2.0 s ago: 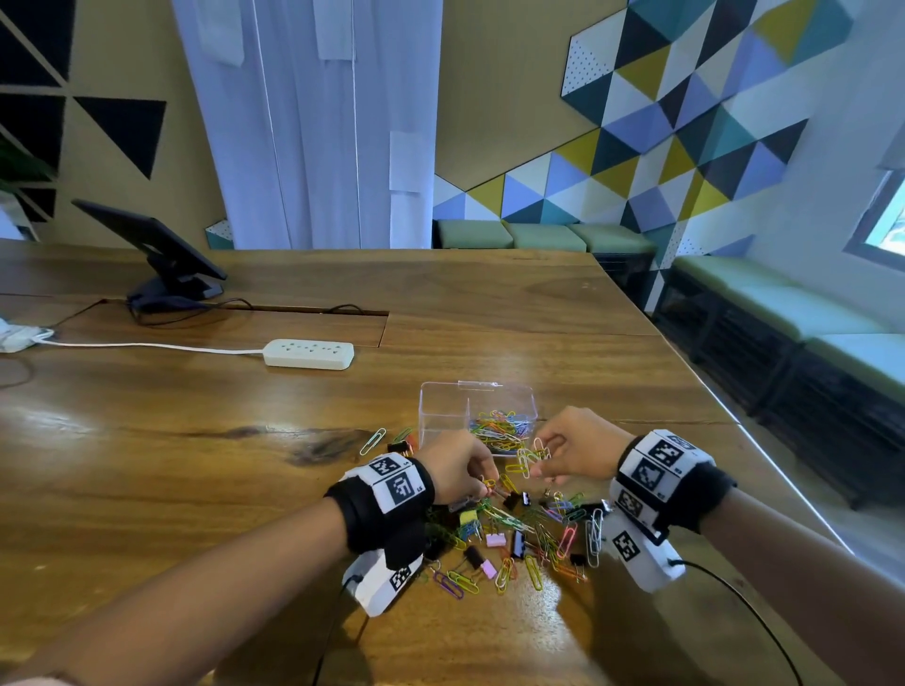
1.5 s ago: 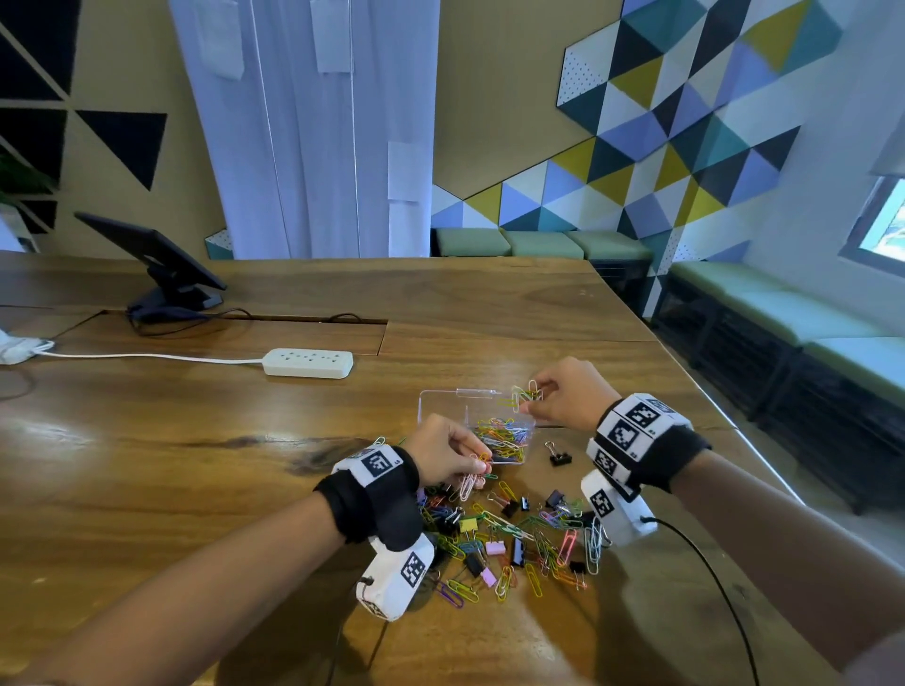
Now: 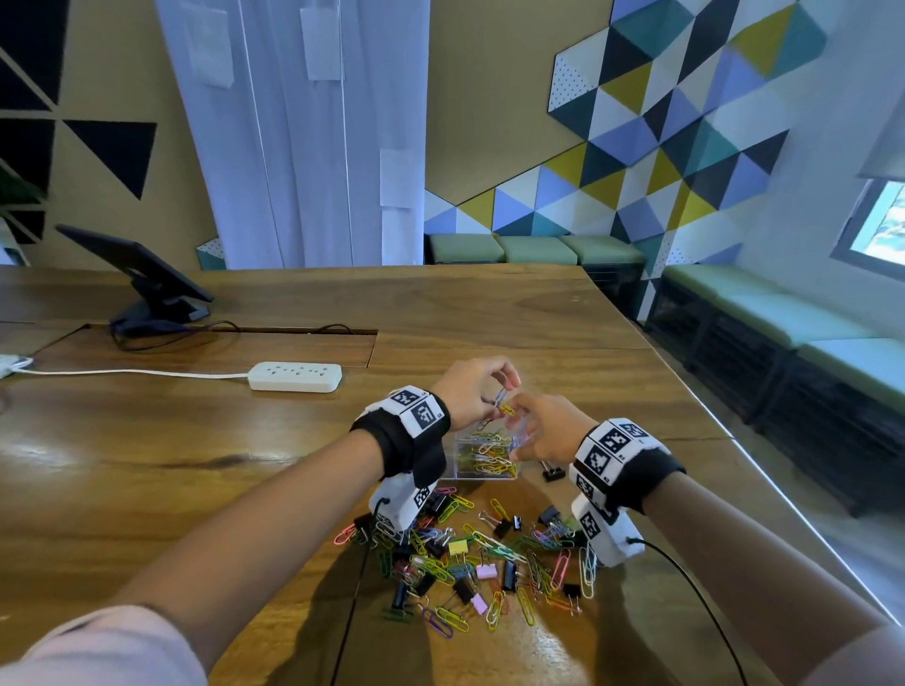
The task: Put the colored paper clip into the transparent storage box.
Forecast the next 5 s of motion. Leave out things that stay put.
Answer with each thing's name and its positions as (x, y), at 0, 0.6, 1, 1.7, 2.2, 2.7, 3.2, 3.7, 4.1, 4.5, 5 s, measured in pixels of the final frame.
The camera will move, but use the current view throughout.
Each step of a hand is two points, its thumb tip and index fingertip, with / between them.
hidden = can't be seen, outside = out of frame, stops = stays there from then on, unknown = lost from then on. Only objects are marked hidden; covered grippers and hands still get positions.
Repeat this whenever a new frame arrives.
yellow paper clip: hidden hidden hidden hidden hidden hidden (516, 536) (510, 493) (512, 417) (504, 412) hidden
bunch of orange and blue paper clips: hidden hidden hidden hidden hidden hidden (465, 510) (464, 504) (455, 493) (461, 490) (464, 460)
black binder clip: hidden hidden hidden hidden hidden hidden hidden hidden hidden (449, 533) (470, 502)
left hand: (493, 413)/(514, 390) (488, 414)/(507, 404) (447, 499)/(458, 473) (444, 636)/(455, 519) (450, 574)/(457, 536) (451, 530)/(454, 520) (454, 512)/(460, 504) (460, 501)/(458, 500) (457, 477)/(457, 486) (463, 473)/(461, 481) (464, 448)/(463, 455)
right hand: (507, 456)/(505, 410) (509, 457)/(505, 415) (526, 467)/(526, 412) (527, 612)/(520, 511) (526, 564)/(514, 539) (520, 554)/(512, 538) (512, 545)/(515, 529) (507, 501)/(511, 496) (506, 429)/(508, 425) (501, 420)/(500, 413) (486, 416)/(490, 422)

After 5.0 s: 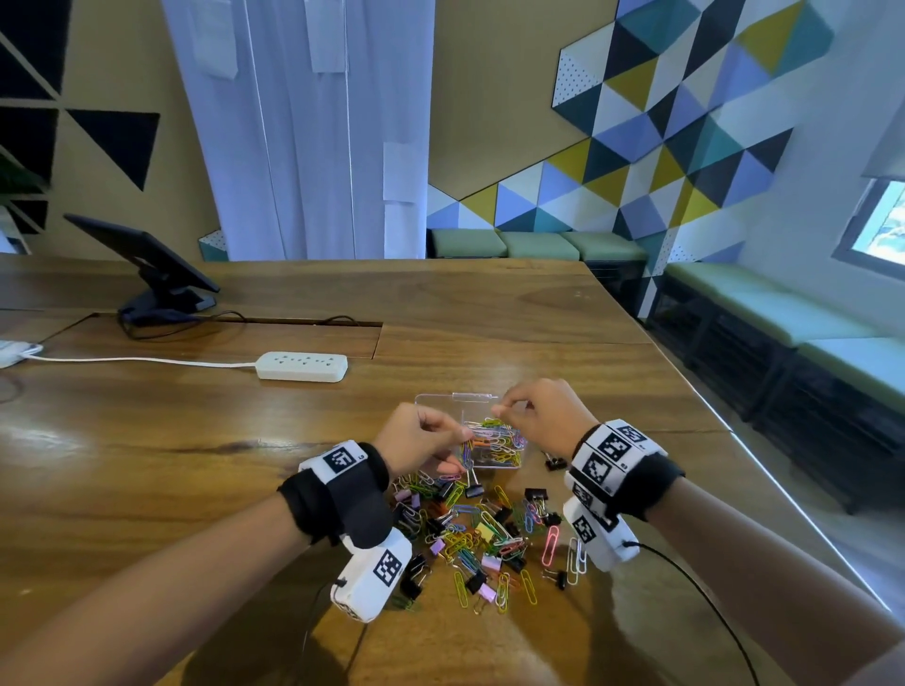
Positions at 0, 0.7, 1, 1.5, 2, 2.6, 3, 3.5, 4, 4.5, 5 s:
bunch of orange and blue paper clips: (470, 447) (476, 436) (478, 428) hidden hidden hidden hidden hidden hidden hidden hidden
black binder clip: (475, 488) (493, 451) (514, 481) hidden hidden hidden hidden hidden hidden hidden hidden
bunch of yellow and green paper clips: hidden hidden hidden hidden hidden hidden hidden hidden (480, 497) (497, 415) (490, 416)
left hand: (470, 436)/(469, 442) (471, 425)/(475, 426) (476, 416)/(480, 415) (494, 396)/(502, 400) (486, 427)/(495, 430) (413, 539)/(411, 449) (433, 509)/(416, 462) (440, 520)/(437, 488) (438, 520)/(455, 470) (441, 513)/(443, 496) (443, 501)/(445, 492)
right hand: (491, 405)/(495, 411) (486, 458)/(499, 477) (512, 487)/(533, 495) (553, 489)/(557, 488) (490, 519)/(483, 480) (454, 555)/(449, 459) (455, 534)/(449, 481) (464, 519)/(461, 505) (481, 502)/(479, 491) (499, 422)/(501, 417) (504, 415)/(497, 417)

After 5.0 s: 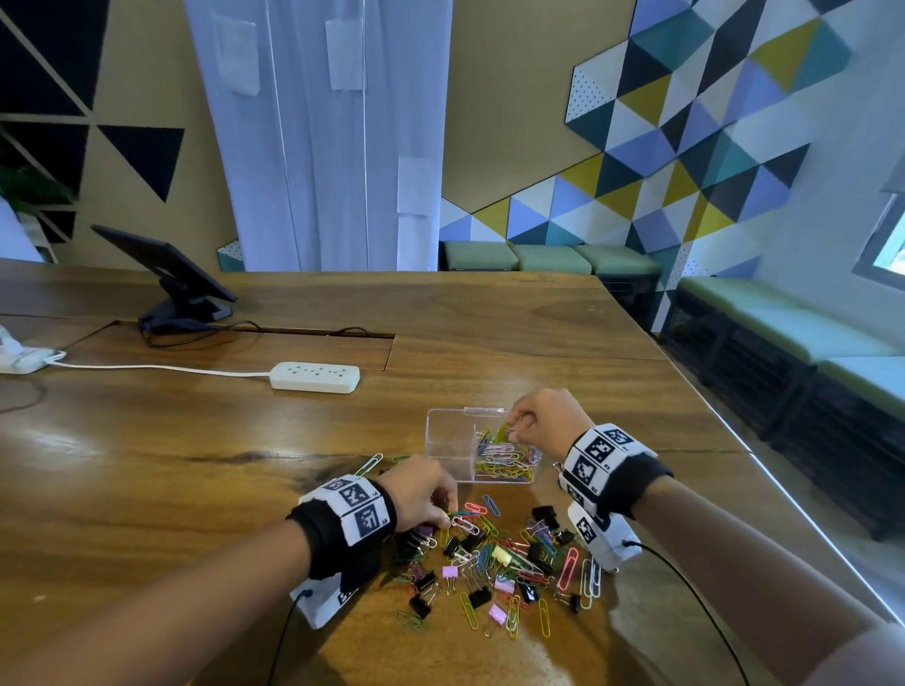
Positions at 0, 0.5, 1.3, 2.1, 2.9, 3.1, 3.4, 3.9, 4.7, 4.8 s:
yellow paper clip: hidden (450, 509) (488, 420) (502, 429) hidden hidden hidden hidden hidden hidden
black binder clip: (543, 513) (543, 513) (543, 513) (581, 494) hidden hidden hidden hidden hidden hidden
pink paper clips: (568, 569) (568, 569) (568, 569) (568, 569) (568, 569) (568, 569) (554, 557) (529, 533) (542, 521) (540, 517)
left hand: (454, 518)/(455, 508) (461, 505)/(460, 491) (499, 421)/(497, 413) (507, 439)/(512, 418) (509, 455)/(519, 443) (491, 500)/(509, 490) (473, 519)/(506, 485) (474, 521)/(486, 506) stops
right hand: (517, 431)/(509, 433) (535, 439)/(509, 455) (545, 558)/(516, 511) (565, 500)/(559, 498) (558, 559)/(523, 515) (574, 572)/(522, 516) (549, 563)/(522, 525) (524, 538)/(517, 527) (543, 533)/(534, 518) (543, 528)/(533, 514)

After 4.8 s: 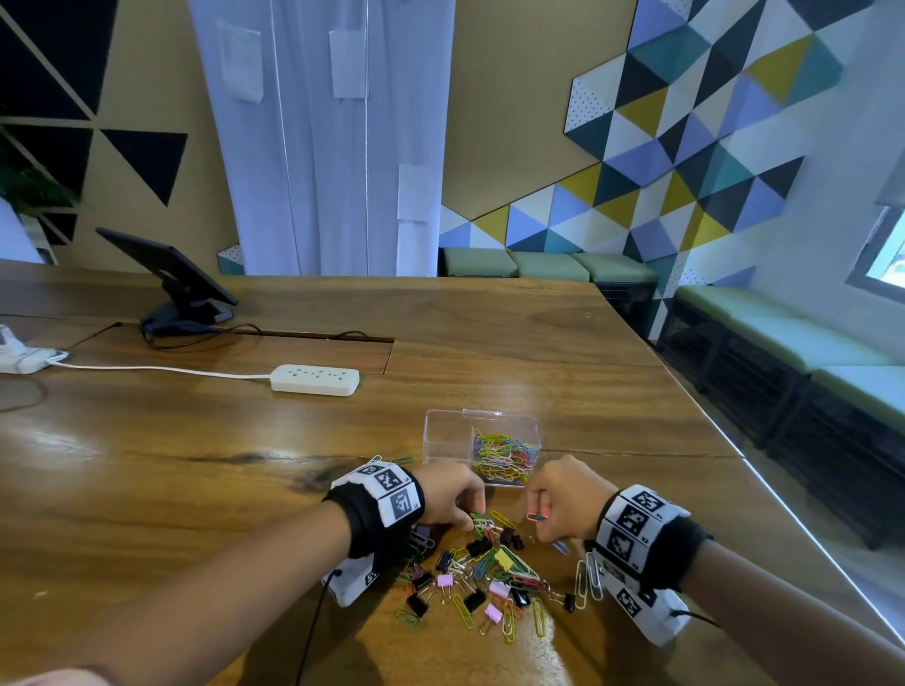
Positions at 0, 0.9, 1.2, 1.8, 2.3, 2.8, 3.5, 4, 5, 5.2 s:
pink paper clips: (536, 518) (501, 441) (519, 453) hidden hidden hidden hidden hidden hidden hidden
small bunch of yellow paper clips: hidden (479, 526) (479, 525) (494, 464) (509, 414) hidden hidden hidden hidden hidden
large white paper clips: (588, 580) (588, 580) (588, 580) (588, 580) (588, 580) (566, 580) (564, 583) (565, 580) (549, 550) (550, 557)
left hand: (476, 523)/(482, 509) (475, 526)/(470, 515) (476, 525)/(470, 513) (491, 465)/(486, 459) (506, 414)/(500, 409) (506, 435)/(511, 424) (510, 441)/(525, 445) (503, 506)/(501, 493) (509, 504)/(509, 503) (506, 506)/(510, 505)
right hand: (539, 529)/(529, 516) (499, 438)/(496, 439) (527, 423)/(500, 431) (549, 442)/(536, 440) (596, 571)/(558, 542) (571, 582)/(546, 565) (575, 574)/(571, 574) (580, 576)/(582, 582) (562, 551)/(551, 548) (559, 562)/(548, 556)

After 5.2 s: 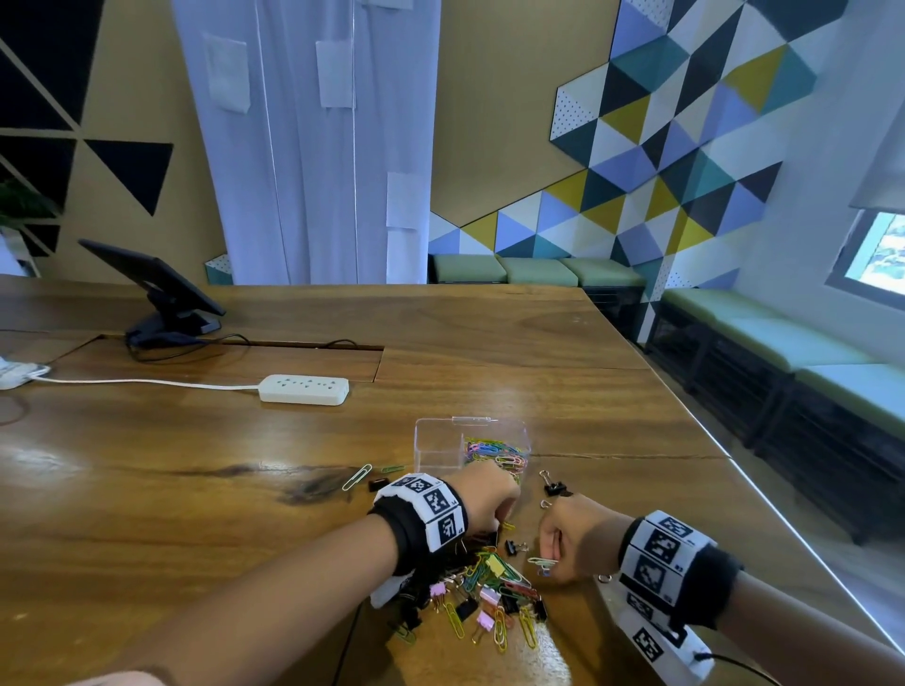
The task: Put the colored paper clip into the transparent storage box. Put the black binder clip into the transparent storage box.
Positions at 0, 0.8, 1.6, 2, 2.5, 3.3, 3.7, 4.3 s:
large white paper clips: (542, 563) (517, 429) (495, 449) hidden hidden hidden hidden hidden
left hand: (497, 512)/(501, 511) (477, 435)/(493, 434) (473, 450)/(482, 449) (467, 455)/(482, 448) (461, 576)/(473, 554) (492, 585)/(474, 551) (477, 574)/(467, 559) (482, 581)/(476, 561)
right hand: (551, 568)/(540, 561) (525, 442)/(521, 437) (505, 442)/(496, 446) (548, 442)/(522, 444) (570, 527)/(562, 525) (576, 536)/(570, 552) (552, 488)/(538, 498) (527, 528)/(516, 543)

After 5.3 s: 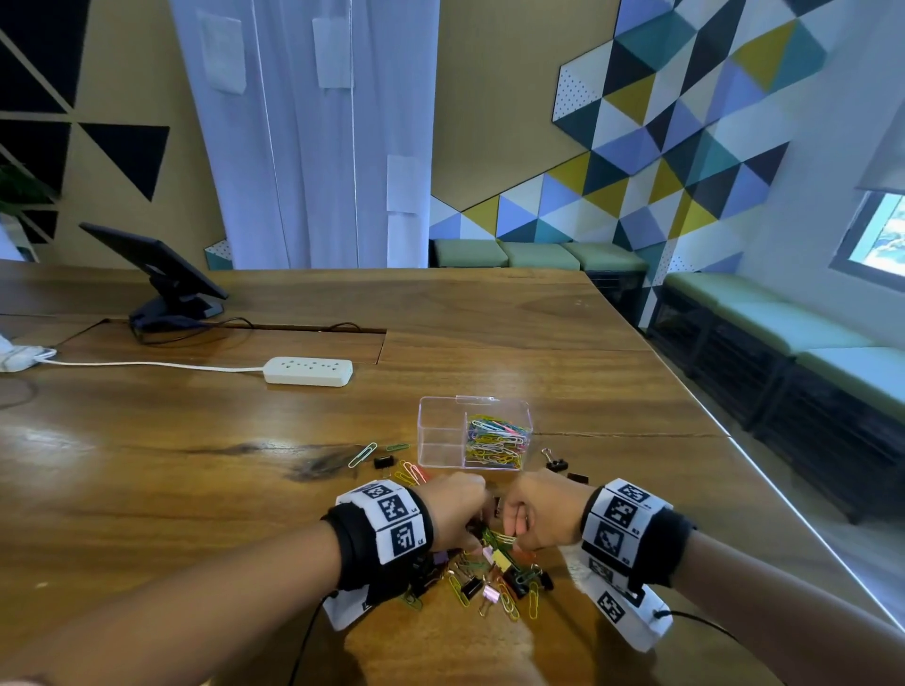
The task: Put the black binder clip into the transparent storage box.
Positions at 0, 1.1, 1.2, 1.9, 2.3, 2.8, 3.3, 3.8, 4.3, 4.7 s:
small colored paper clip: (509, 537) (517, 416) (509, 407) hidden hidden hidden hidden hidden hidden hidden
yellow-green paper clip: hidden hidden hidden hidden (505, 531) (508, 458) (505, 410) hidden hidden hidden
orange paper clip: hidden (535, 551) (535, 551) (535, 551) (535, 551) (512, 543) (490, 535) (500, 532) (510, 511) (522, 417)
left hand: (481, 545)/(483, 511) (492, 529)/(494, 520) (494, 530)/(494, 520) (493, 531)/(493, 519) (497, 532)/(489, 515) (501, 461)/(496, 457) (501, 409)/(497, 407) (499, 411)/(497, 414) (486, 416)/(505, 417) (461, 529)/(462, 508)
right hand: (513, 543)/(504, 530) (518, 420)/(514, 416) (515, 412)/(507, 409) (517, 411)/(491, 398) (538, 526)/(533, 525) (521, 542)/(518, 535) (490, 534)/(485, 526) (502, 535)/(494, 533) (519, 509)/(508, 507) (521, 418)/(520, 414)

